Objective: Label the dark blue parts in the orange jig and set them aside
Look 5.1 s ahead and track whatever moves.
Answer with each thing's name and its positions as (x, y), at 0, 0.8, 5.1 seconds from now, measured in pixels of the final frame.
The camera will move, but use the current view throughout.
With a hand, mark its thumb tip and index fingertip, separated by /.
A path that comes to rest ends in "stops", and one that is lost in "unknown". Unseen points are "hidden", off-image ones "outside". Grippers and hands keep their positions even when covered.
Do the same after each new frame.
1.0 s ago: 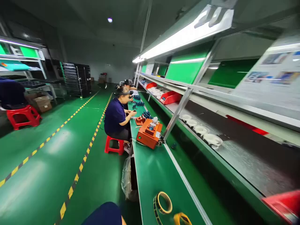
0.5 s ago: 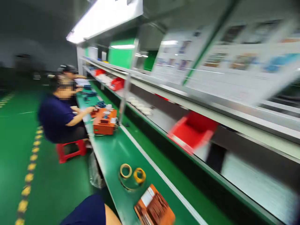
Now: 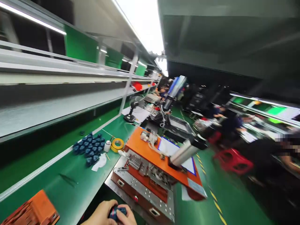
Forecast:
dark blue plastic part: (117, 213) (134, 191) hidden
dark blue plastic part: hidden (159, 180) (119, 115)
left hand: outside/(118, 210) (136, 198)/(134, 189) outside
right hand: (121, 209)/(121, 208) (160, 182)/(161, 177) (65, 139)/(66, 137)

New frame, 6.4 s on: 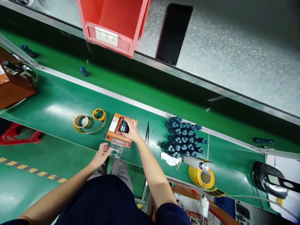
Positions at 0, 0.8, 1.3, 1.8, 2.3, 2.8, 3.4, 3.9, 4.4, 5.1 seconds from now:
black tweezers: (148, 133) (147, 131) (151, 130) (126, 118) (121, 111) (142, 120) (141, 122) stops
clear hinged jig lid: (116, 150) (121, 133) (123, 135) stops
left hand: (111, 148)/(108, 144) (120, 128)/(120, 131) (106, 116)/(108, 114) (101, 118)/(100, 119) (102, 118)/(102, 119) (113, 113)/(108, 107) (120, 145)/(124, 137) (120, 144)/(124, 137) (120, 143)/(124, 137) (117, 137)/(125, 132)
right hand: (122, 132)/(124, 118) (145, 137)/(149, 136) (146, 137)/(145, 136) (114, 119)/(117, 116) (109, 114)/(112, 113) (130, 123)/(132, 123) (130, 125)/(132, 125) stops

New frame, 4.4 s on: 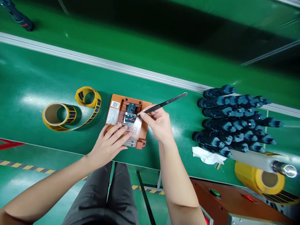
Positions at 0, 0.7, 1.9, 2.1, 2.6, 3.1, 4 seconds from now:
black tweezers: (162, 104) (162, 105) (170, 112) stops
clear hinged jig lid: (130, 129) (130, 129) (123, 163) (122, 153) stops
left hand: (125, 145)/(131, 134) (119, 136)/(132, 126) (119, 174)/(125, 179) (121, 160)/(121, 146) (119, 142)/(118, 137) (119, 142)/(117, 137) unknown
right hand: (141, 113)/(144, 111) (140, 113)/(143, 111) (136, 133)/(129, 126) (135, 131)/(128, 126) (133, 127)/(126, 120) (122, 124)/(132, 114) unknown

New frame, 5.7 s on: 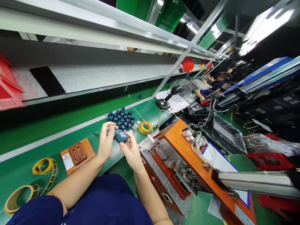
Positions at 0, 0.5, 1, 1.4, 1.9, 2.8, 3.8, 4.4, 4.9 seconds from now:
dark blue plastic part: (119, 136) (120, 136) (121, 138) (132, 151) (154, 176) (160, 181) (155, 187) stops
left hand: (114, 126)/(115, 125) (117, 137)/(119, 121) (121, 139)/(125, 135) (136, 152)/(137, 149) (153, 182)/(155, 173) (162, 193)/(164, 177) (155, 194)/(159, 188) (159, 199)/(159, 189) (159, 197)/(159, 188)
right hand: (120, 143)/(123, 133) (119, 146)/(126, 138) (123, 148)/(124, 140) (132, 159)/(137, 151) (160, 175)/(158, 173) (169, 180)/(161, 179) (162, 182)/(157, 185) stops

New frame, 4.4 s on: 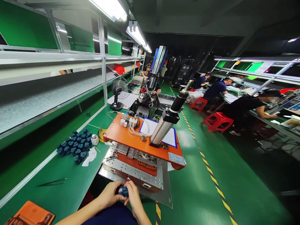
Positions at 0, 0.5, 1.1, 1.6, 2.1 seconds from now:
dark blue plastic part: (123, 191) (124, 191) (124, 190) (126, 191) (129, 176)
left hand: (125, 200)/(125, 189) (125, 199)/(126, 189) (126, 198)/(127, 187) (128, 199)/(129, 189) (128, 181)/(128, 173)
right hand: (126, 181)/(125, 187) (127, 180)/(125, 186) (128, 180)/(126, 186) (129, 179)/(126, 186) (148, 163)/(148, 159)

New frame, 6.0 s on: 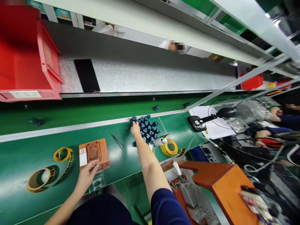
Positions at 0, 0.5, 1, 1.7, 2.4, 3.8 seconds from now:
dark blue plastic part: (134, 121) (113, 147) (99, 162) (94, 153) (94, 155) (98, 145)
black tweezers: (117, 141) (117, 141) (117, 141) (117, 141) (117, 141) (124, 141)
clear hinged jig lid: (97, 180) (97, 180) (97, 180) (96, 182) (94, 169) (99, 154)
left hand: (99, 165)/(99, 162) (108, 154)/(105, 148) (95, 161)/(98, 160) (91, 183)/(86, 179) (84, 171)/(89, 169) (67, 166)/(68, 159)
right hand: (131, 125)/(132, 121) (114, 144)/(116, 141) (100, 173)/(97, 151) (93, 161)/(91, 144) (90, 164)/(85, 151) (122, 144)/(123, 143)

